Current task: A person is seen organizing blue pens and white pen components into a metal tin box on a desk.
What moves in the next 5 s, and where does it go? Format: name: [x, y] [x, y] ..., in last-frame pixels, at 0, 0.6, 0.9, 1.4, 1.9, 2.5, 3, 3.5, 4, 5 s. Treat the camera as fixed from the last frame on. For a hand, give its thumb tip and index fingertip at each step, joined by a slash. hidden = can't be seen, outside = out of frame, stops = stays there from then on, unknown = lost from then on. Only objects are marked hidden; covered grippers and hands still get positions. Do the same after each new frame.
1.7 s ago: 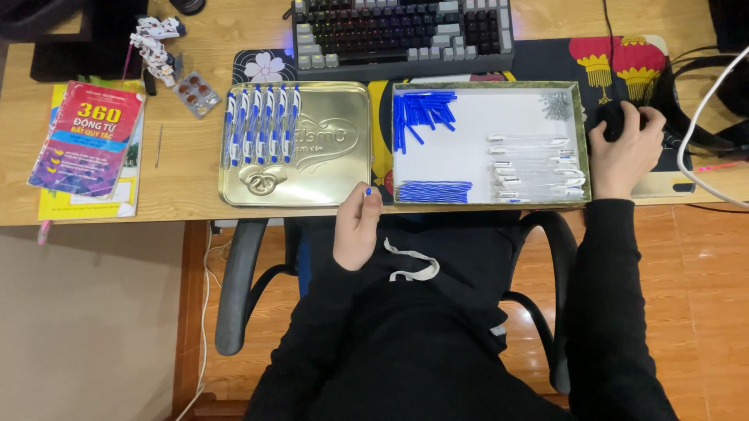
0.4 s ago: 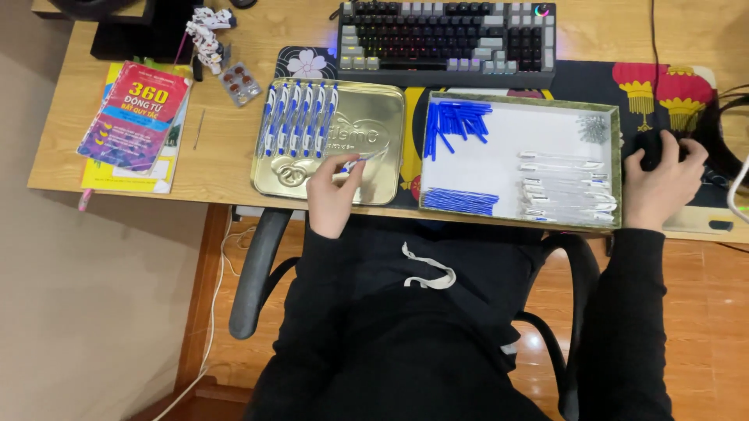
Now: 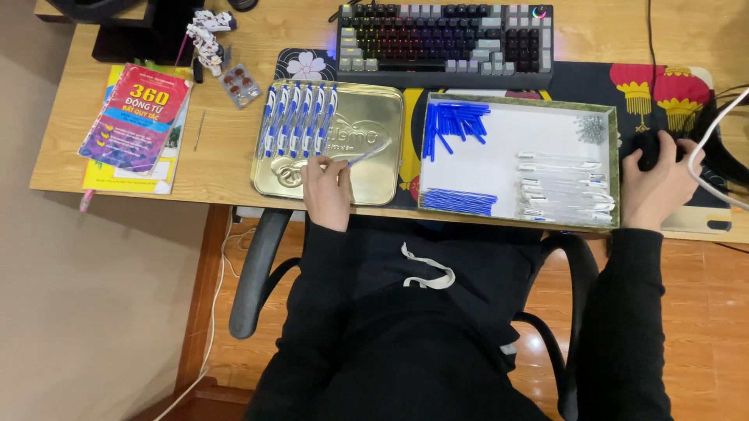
blue and white retractable pen: [357, 159] [327, 115] [328, 115] [330, 125] stops
clear pen barrel with white clip: [559, 158] [559, 158] [559, 158] [551, 158] [552, 147] [425, 224] [433, 226] [430, 226] [429, 214] [427, 215]
small metal spring: hidden hidden hidden hidden hidden hidden hidden [539, 142] [514, 159] [446, 207]
left hand: [345, 168]/[346, 162] [336, 149]/[335, 143] [337, 143]/[334, 142] [341, 145]/[338, 138] [373, 167]/[373, 164] [450, 225]/[446, 211] [454, 229]/[447, 219] [454, 229]/[445, 217] [445, 217]/[445, 202] [443, 216]/[445, 202]
right hand: [644, 152]/[660, 134] [644, 150]/[671, 134] [662, 152]/[669, 138] [549, 153]/[549, 148] [546, 145]/[549, 141] [493, 167]/[484, 162] [559, 149]/[568, 140] [569, 127]/[564, 139] [524, 149]/[524, 145] [447, 207]/[444, 185]

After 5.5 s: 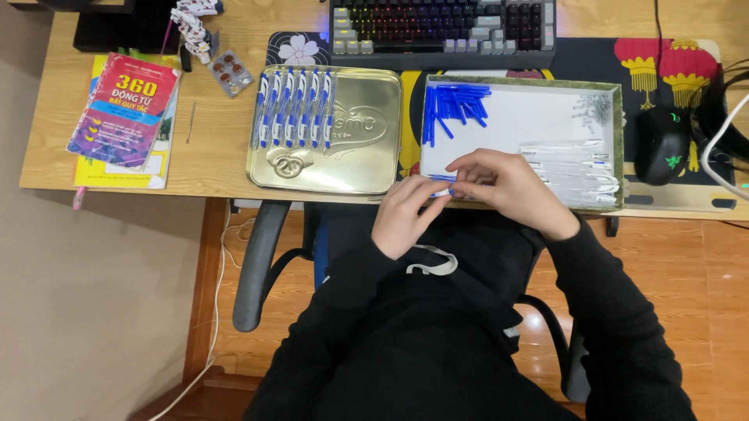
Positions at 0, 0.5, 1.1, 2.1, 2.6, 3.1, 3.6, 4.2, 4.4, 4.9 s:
clear pen barrel with white clip: [433, 195] [437, 190] [434, 196] [419, 199] [409, 191] [399, 191] [405, 195] [418, 194] [421, 194] [423, 206]
thin blue ink refill: hidden hidden hidden [463, 178] [473, 153] [462, 180] [464, 178] [462, 188] [448, 187] hidden
left hand: [447, 198]/[450, 185] [450, 189]/[455, 178] [450, 199]/[454, 185] [434, 200]/[437, 186] [423, 189]/[426, 174] [423, 189]/[417, 181] [425, 194]/[427, 186] [435, 199]/[436, 182] [438, 196]/[437, 185] [445, 205]/[441, 194]
right hand: [456, 188]/[448, 167] [459, 185]/[454, 164] [449, 194]/[448, 167] [474, 177]/[478, 174] [485, 161]/[489, 156] [477, 181]/[469, 174] [482, 178]/[472, 173] [465, 193]/[453, 184] [448, 196]/[438, 177] [467, 128]/[462, 122]

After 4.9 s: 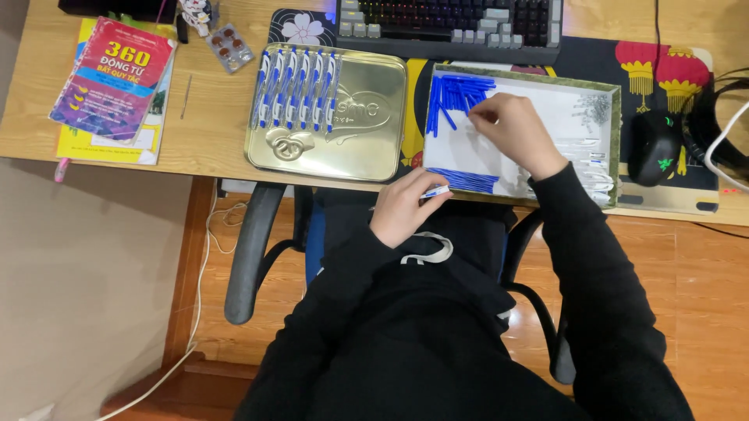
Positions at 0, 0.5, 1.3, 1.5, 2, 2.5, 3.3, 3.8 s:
clear pen barrel with white clip: [427, 194] [425, 191] [426, 190] [426, 191] [426, 192] [429, 193] [438, 195] [446, 191]
blue plastic pen plunger: [469, 109] [462, 118] [460, 184] [460, 184] [458, 181] [459, 181] [460, 188] [455, 190]
right hand: [473, 119]/[468, 112] [464, 126]/[464, 111] [470, 190]/[467, 185] [472, 187]/[470, 182] [465, 183]/[461, 178] [463, 185]/[459, 178] [469, 192]/[462, 187] [463, 198]/[452, 185]

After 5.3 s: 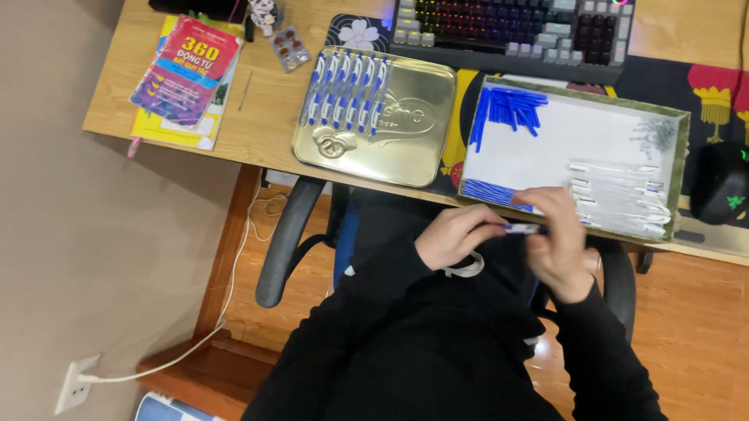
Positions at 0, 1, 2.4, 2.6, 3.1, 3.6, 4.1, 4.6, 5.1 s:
clear pen barrel with white clip: [513, 228] [510, 222] [430, 126] [430, 123] [411, 99] [399, 87] [401, 83] [399, 87] [391, 90]
left hand: [501, 229]/[504, 223] [508, 226]/[511, 218] [428, 135]/[433, 127] [430, 130]/[434, 124] [411, 111]/[415, 97] [398, 92]/[397, 87] [395, 99]/[402, 86] [411, 108]/[395, 89] [412, 107]/[393, 93]
right hand: [534, 245]/[518, 194] [490, 242]/[498, 192] [463, 276]/[457, 250] [463, 277]/[457, 254] [463, 279]/[453, 254] [462, 276]/[452, 247] [461, 275]/[451, 249] [458, 273]/[449, 252] [466, 263]/[456, 248]

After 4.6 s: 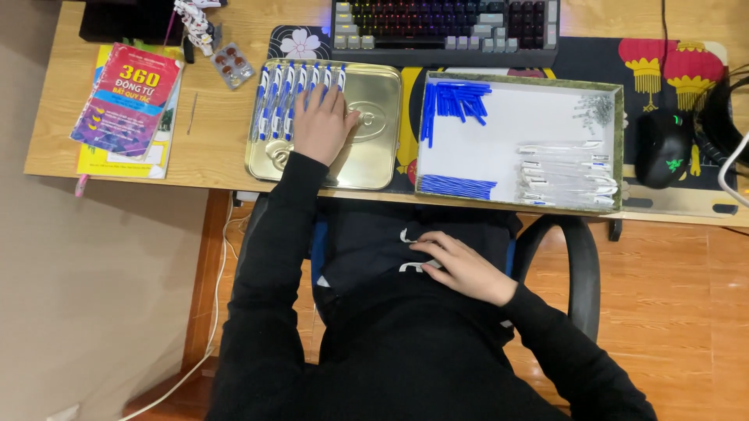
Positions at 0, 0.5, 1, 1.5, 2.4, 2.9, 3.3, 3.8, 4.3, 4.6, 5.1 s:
clear pen barrel with white clip: hidden hidden hidden hidden [548, 180] [550, 182] [483, 192] [363, 150] [388, 158] [397, 163] [397, 161]
left hand: [358, 110]/[341, 93] [360, 110]/[339, 97] [358, 97]/[332, 83] [353, 109]/[354, 109] [427, 185]/[431, 188] [431, 193]/[441, 194] [456, 215]/[462, 184] [364, 160]/[374, 144] [391, 168]/[396, 151] [400, 173]/[402, 156] [399, 171]/[403, 155]
right hand: [423, 267]/[412, 248] [430, 257]/[419, 242] [439, 238]/[432, 232] [542, 170]/[537, 160] [529, 188]/[534, 175] [528, 186]/[530, 174] [480, 195]/[471, 185] [470, 144]/[466, 141] [579, 106]/[581, 118] [576, 118]/[578, 113] [601, 87]/[599, 88]

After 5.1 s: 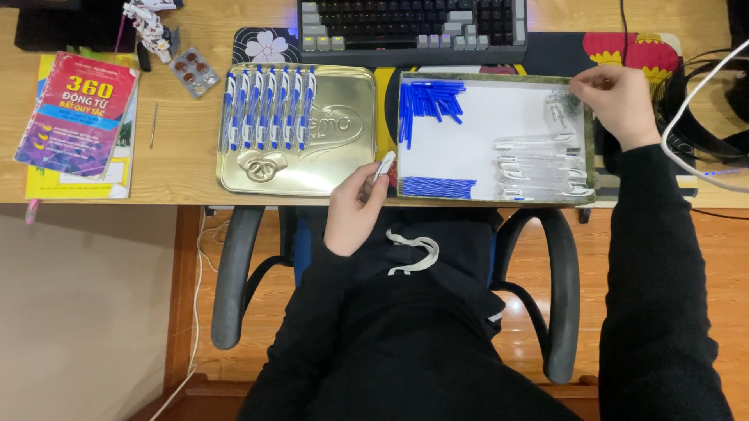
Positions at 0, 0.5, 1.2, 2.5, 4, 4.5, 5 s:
clear pen barrel with white clip: [382, 171] [409, 198] [405, 195] [392, 183] [392, 185] [377, 177] [378, 186]
small metal spring: [572, 84] [431, 186] [424, 185] hidden hidden hidden hidden
thin blue ink refill: hidden hidden hidden hidden [435, 171] [438, 154] [430, 156]
left hand: [384, 181]/[386, 163] [416, 202]/[419, 190] [414, 198]/[415, 186] [402, 192]/[401, 175] [401, 188]/[402, 177] [382, 182]/[385, 161] [387, 188]/[394, 171]
right hand: [573, 85]/[571, 85] [435, 187]/[424, 180] [428, 188]/[420, 182] [565, 111]/[569, 114] [440, 176]/[439, 176] [442, 159]/[436, 154] [439, 155]/[431, 150]

